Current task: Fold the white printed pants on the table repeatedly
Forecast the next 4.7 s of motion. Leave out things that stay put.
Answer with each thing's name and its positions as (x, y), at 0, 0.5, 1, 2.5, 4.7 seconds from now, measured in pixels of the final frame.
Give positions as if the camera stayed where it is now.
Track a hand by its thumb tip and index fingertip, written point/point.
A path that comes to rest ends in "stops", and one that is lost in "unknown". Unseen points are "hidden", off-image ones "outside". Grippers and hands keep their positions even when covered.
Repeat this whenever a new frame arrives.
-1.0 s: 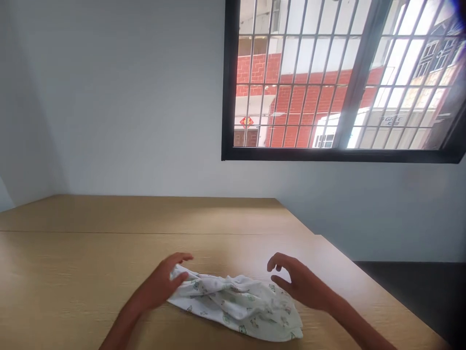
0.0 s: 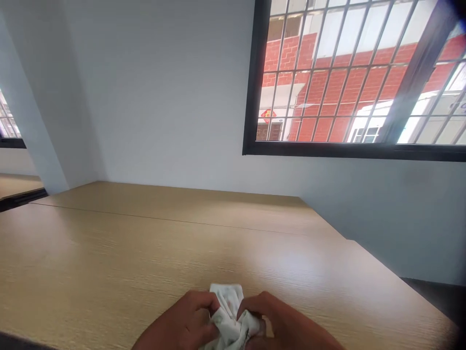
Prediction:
white printed pants: (230, 321) (243, 292) (239, 329) hidden (228, 299)
left hand: (215, 324)/(218, 303) (227, 311)/(235, 284) (236, 319)/(238, 305) unknown
right hand: (251, 345)/(239, 322) (254, 291)/(252, 274) (257, 326)/(257, 322) unknown

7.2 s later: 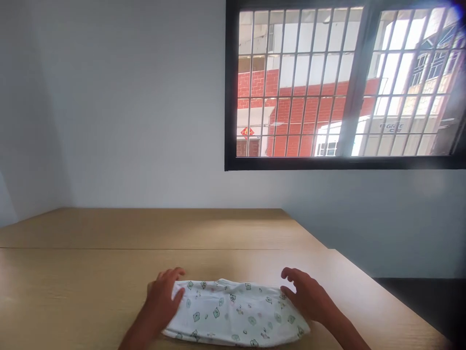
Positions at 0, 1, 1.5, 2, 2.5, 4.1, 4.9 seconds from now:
white printed pants: (233, 312) (226, 306) (226, 306) (226, 306) outside outside outside
left hand: (182, 289)/(189, 274) (230, 308)/(227, 282) (230, 307)/(230, 280) (189, 307)/(188, 283) (186, 334)/(193, 304) outside outside/(222, 309)
right hand: (284, 282)/(282, 279) (233, 299)/(232, 278) (222, 293)/(222, 276) (263, 313)/(265, 287) outside outside outside/(215, 305)

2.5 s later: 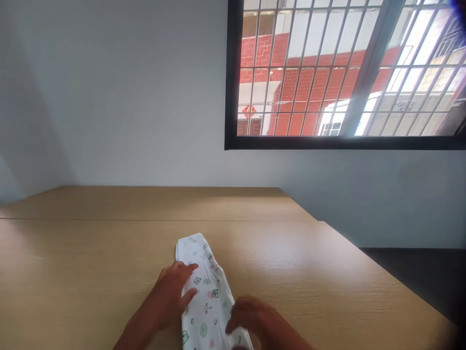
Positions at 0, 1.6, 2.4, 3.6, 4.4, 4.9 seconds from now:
white printed pants: (208, 297) (211, 331) (221, 293) (232, 276) (238, 311) (240, 313)
left hand: (191, 283)/(197, 263) (175, 322)/(169, 319) (221, 296)/(221, 267) (216, 271)/(221, 256) (224, 314)/(225, 286) (224, 311)/(224, 300)
right hand: (231, 349)/(225, 339) (262, 335)/(267, 335) (214, 293)/(216, 263) (236, 330)/(224, 296) (253, 312)/(246, 288) (257, 313)/(251, 295)

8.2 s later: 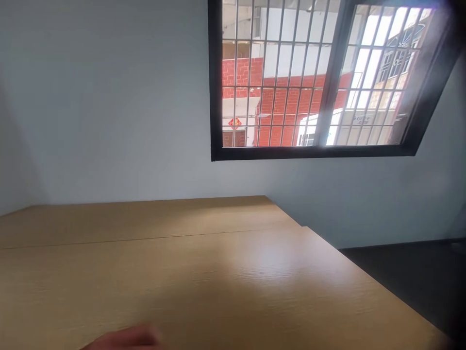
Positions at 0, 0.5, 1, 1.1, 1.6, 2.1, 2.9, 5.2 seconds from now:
white printed pants: hidden (229, 290) (210, 293) (202, 288) (210, 305) (217, 315) (210, 290) hidden

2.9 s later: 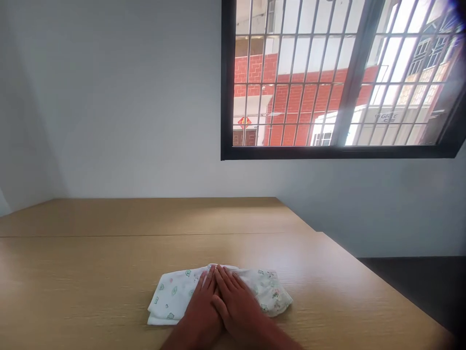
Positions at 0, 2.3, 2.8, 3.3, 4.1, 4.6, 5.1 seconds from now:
white printed pants: (220, 295) hidden hidden (202, 301) (207, 305) (210, 312) (222, 343)

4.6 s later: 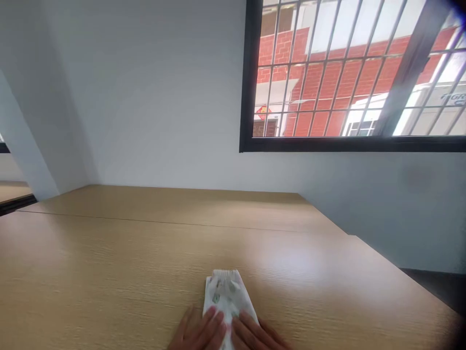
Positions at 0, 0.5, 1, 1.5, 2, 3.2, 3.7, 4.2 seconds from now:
white printed pants: (227, 303) (240, 336) (233, 319) (231, 309) (257, 285) (256, 277) (257, 297) (261, 301)
left hand: (214, 348)/(228, 323) (213, 338)/(215, 322) (204, 308)/(195, 285) outside/(224, 302) (236, 333)/(242, 293) (239, 279)/(237, 278) (235, 289)/(243, 283) (239, 297)/(244, 292)

